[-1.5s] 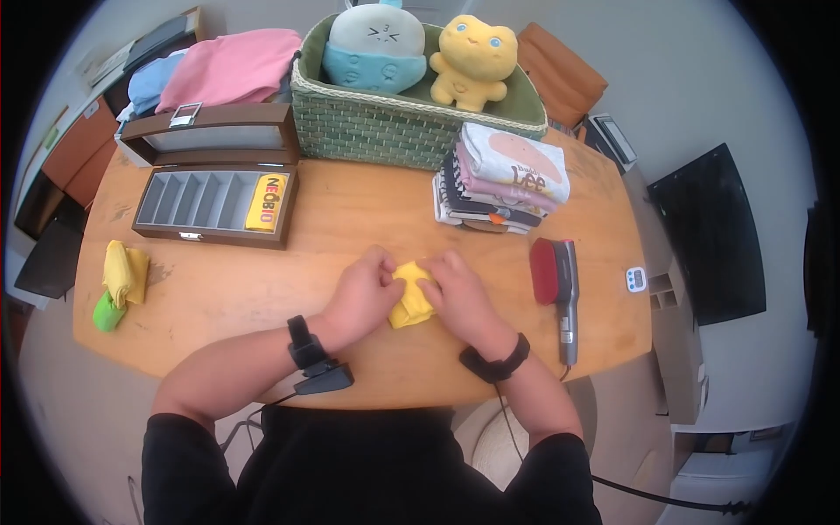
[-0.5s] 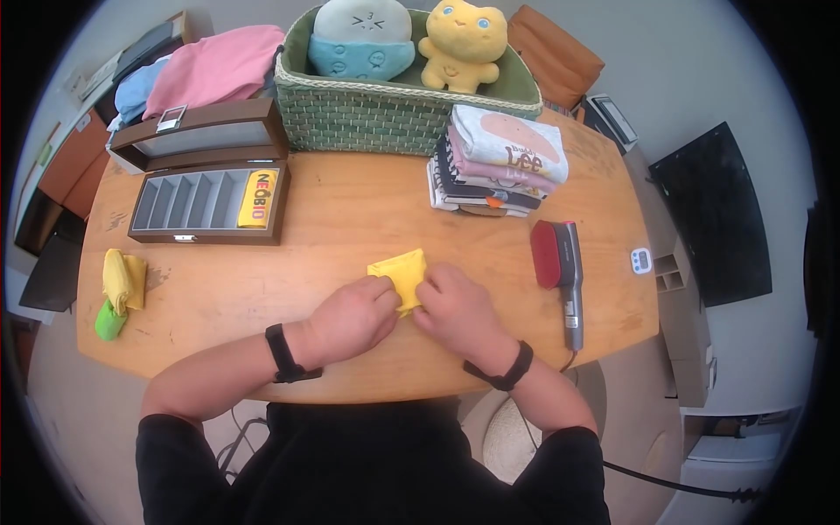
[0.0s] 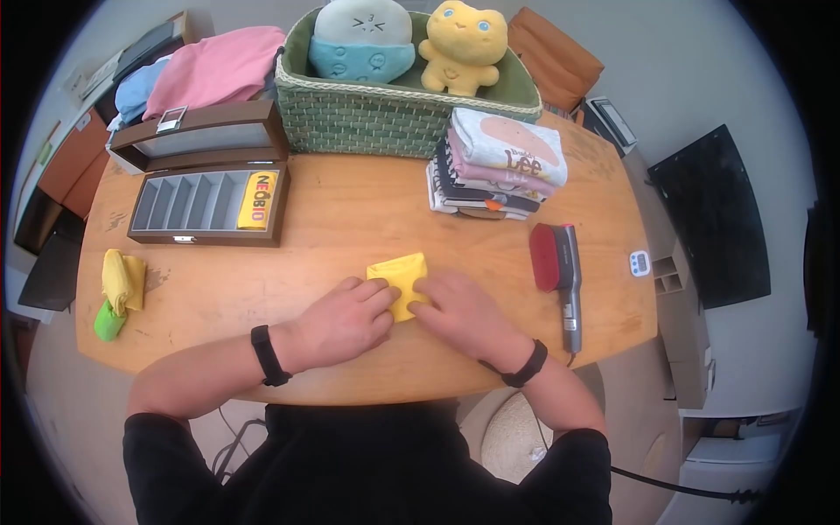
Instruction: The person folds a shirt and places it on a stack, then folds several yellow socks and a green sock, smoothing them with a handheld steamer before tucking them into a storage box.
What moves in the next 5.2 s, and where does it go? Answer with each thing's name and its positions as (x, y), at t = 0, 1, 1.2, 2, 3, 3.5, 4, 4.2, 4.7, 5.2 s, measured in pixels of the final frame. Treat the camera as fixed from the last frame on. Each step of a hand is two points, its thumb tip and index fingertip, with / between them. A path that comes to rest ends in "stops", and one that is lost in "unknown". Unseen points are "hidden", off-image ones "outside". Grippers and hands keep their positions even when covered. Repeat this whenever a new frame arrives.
yellow socks: (399, 282) (417, 296) (422, 296) (422, 292) (213, 199) (222, 193) (217, 194) (214, 194) (216, 194) (231, 195)
left hand: (381, 330)/(382, 322) (401, 317)/(408, 298) (395, 321)/(402, 304) (408, 298)/(403, 280) (199, 209)/(202, 205) (219, 228)/(205, 202) (242, 240)/(217, 203) (243, 244)/(219, 202) (216, 216)/(209, 203) (220, 193)/(223, 188)
right hand: (427, 319)/(418, 304) (436, 314)/(431, 296) (427, 325)/(430, 307) (431, 300)/(441, 294) (211, 179)/(218, 172) (219, 183)/(232, 177) (219, 188)/(227, 172) (222, 190)/(229, 175) (232, 183)/(233, 177) (249, 191)/(247, 188)

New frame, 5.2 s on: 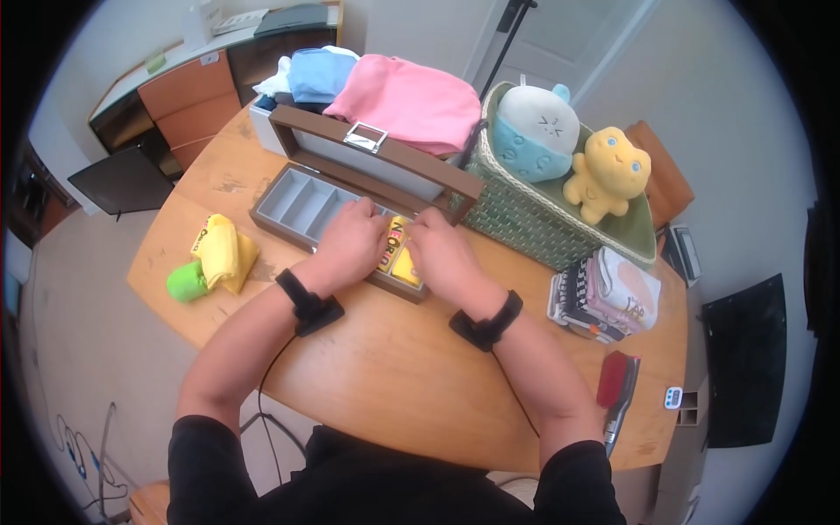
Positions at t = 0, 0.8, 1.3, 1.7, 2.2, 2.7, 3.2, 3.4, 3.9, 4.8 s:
yellow socks: (391, 238) (399, 227) (390, 230) (383, 233) (384, 234) (389, 221) (396, 231) (397, 230) (394, 228) (385, 240)
left hand: (383, 232)/(384, 227) (414, 277)/(403, 233) (418, 271)/(406, 232) (397, 304)/(392, 264) (388, 297)/(389, 259) (395, 288)/(394, 238) (398, 302)/(407, 232) (397, 304)/(405, 234) (390, 296)/(399, 234) (216, 255)/(209, 228)
right hand: (413, 244)/(408, 237) (431, 265)/(421, 246) (444, 266)/(435, 249) (410, 247)/(401, 234) (404, 258)/(393, 243) (411, 261)/(398, 241) (426, 302)/(422, 254) (409, 301)/(412, 250) (404, 289)/(410, 240) (430, 394)/(429, 360)

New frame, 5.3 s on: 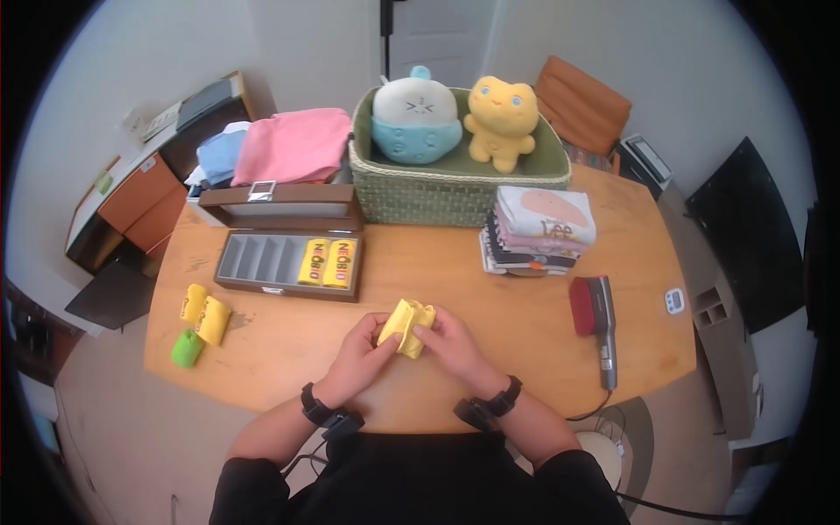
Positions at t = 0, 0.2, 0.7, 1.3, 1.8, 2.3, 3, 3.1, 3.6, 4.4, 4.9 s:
yellow socks: (407, 325) (424, 324) (433, 336) (450, 342) (450, 339) (451, 343) (445, 344) (451, 331) (463, 346) stops
gray and red handheld steamer: (597, 318) (597, 318) (597, 318) (597, 318) (597, 318) (597, 318) (597, 318) (597, 318) (597, 318) (593, 308) (544, 336)
left hand: (396, 333)/(398, 314) (416, 332)/(415, 305) (433, 354)/(420, 328) (422, 350)/(425, 339) (422, 362)/(419, 350) (412, 357)/(413, 339) (412, 348)/(408, 334) (410, 343)/(407, 334) (421, 376)/(428, 371) (467, 390)/(487, 344) (419, 412)/(437, 366)
right hand: (413, 329)/(408, 309) (430, 326)/(435, 298) (443, 346)/(443, 322) (495, 323)/(484, 310) (445, 361)/(454, 348) (501, 327)/(499, 319) (489, 329)/(490, 319) (501, 329)/(502, 318) (520, 342)/(522, 339) (594, 348)/(601, 344) (557, 397)/(571, 365)

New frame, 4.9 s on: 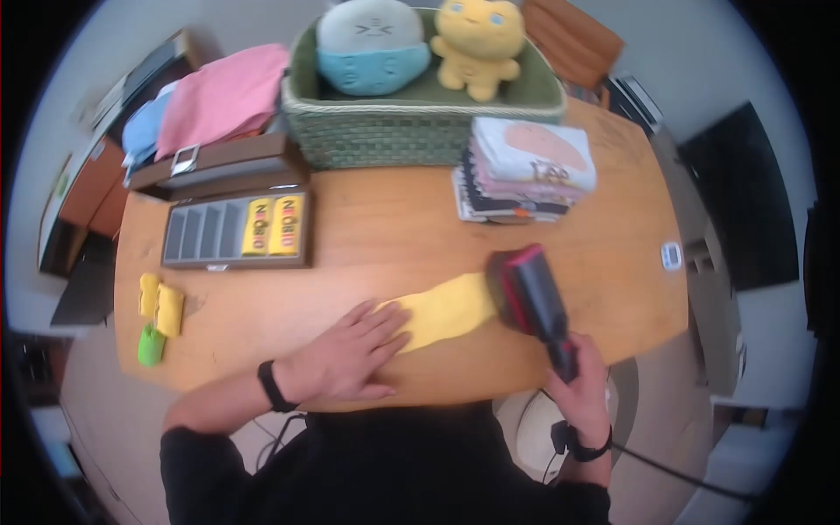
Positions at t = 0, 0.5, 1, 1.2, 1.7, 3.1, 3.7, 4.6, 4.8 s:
gray and red handheld steamer: (533, 301) (488, 315) (449, 329) (421, 319) (403, 328) (515, 303) (504, 297) (508, 298) (500, 301)
left hand: (392, 394)/(408, 340) (378, 397)/(396, 344) (370, 400)/(384, 346) (372, 399)/(382, 347) (365, 399)/(372, 350) (404, 338)/(406, 330) (431, 343)/(458, 319) (430, 344)/(462, 327) (429, 345)/(455, 328)
right hand: (548, 373)/(564, 337) (519, 379)/(528, 341) (496, 387)/(498, 347) (470, 383)/(468, 339) (459, 387)/(454, 345) (529, 374)/(543, 333) (521, 371)/(539, 328) (525, 372)/(544, 327) (521, 371)/(535, 329)

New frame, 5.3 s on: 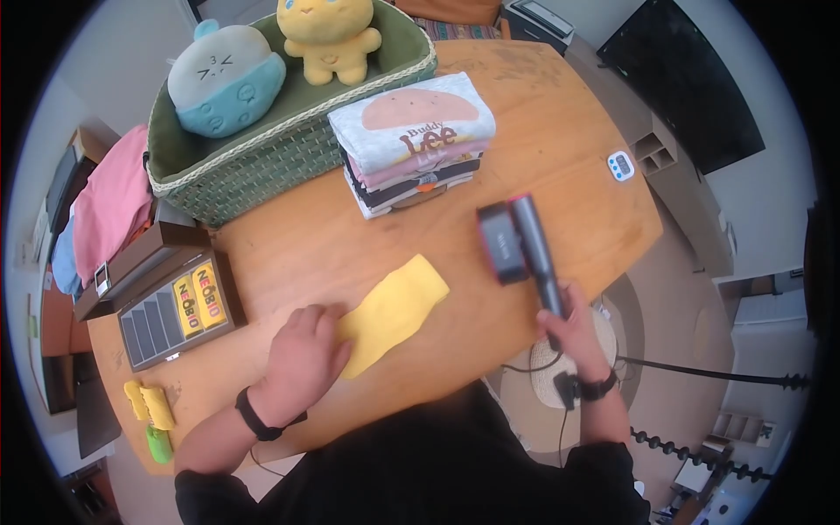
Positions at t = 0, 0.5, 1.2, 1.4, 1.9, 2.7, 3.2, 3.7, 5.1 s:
yellow socks: (388, 312) (386, 315) (381, 321) (384, 322) (386, 293) (410, 279) (417, 282) (422, 275) (422, 272)
gray and red handheld steamer: (524, 247) (539, 212) (543, 218) stops
left hand: (347, 346)/(344, 314) (335, 351)/(325, 331) (330, 346)/(322, 333) (333, 349)/(323, 339) (350, 372)/(355, 359) (377, 325)/(381, 315) (388, 308)/(394, 294) (403, 312)/(420, 290) (401, 314)/(418, 294)
right hand: (537, 312)/(544, 285) (553, 259)/(559, 239) (417, 289)/(404, 265) (422, 292)/(415, 273) (430, 257)/(421, 254) (428, 313)/(410, 305) (436, 268)/(440, 242) (434, 262)/(445, 246) (425, 262)/(438, 242)

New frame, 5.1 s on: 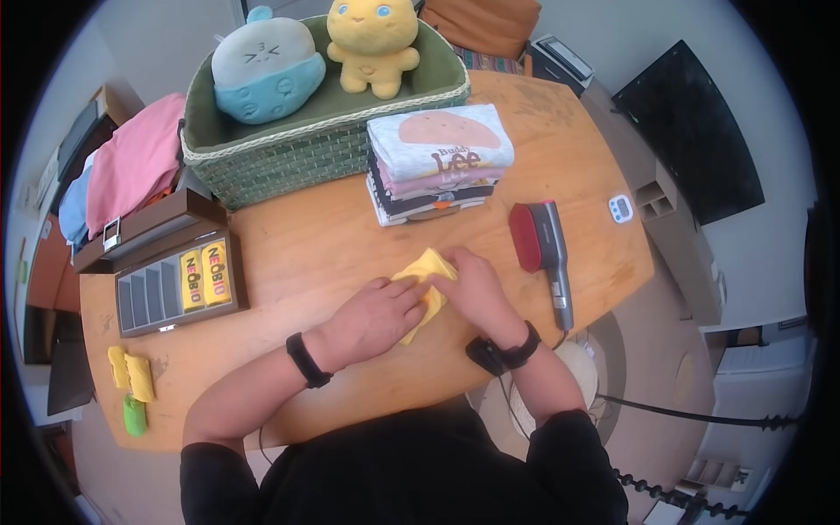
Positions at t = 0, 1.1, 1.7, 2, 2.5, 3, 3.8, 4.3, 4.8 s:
yellow socks: (425, 285) (409, 301) (406, 308) (407, 310) (413, 308) (419, 307) (410, 308) (412, 308) (422, 300)
left hand: (404, 319)/(423, 302) (394, 328)/(395, 322) (391, 326)/(406, 313) (392, 325)/(399, 313) (393, 322)/(402, 308) (405, 310)/(411, 302) (400, 308)/(397, 289) (392, 305)/(397, 296) (404, 302)/(406, 294)
right hand: (432, 274)/(446, 257) (420, 306)/(420, 288) (417, 321)/(410, 305) (419, 318)/(413, 309) (427, 295)/(419, 292) (434, 286)/(426, 286) (431, 289)/(425, 281) (433, 286)/(426, 279) (447, 278)/(441, 271)

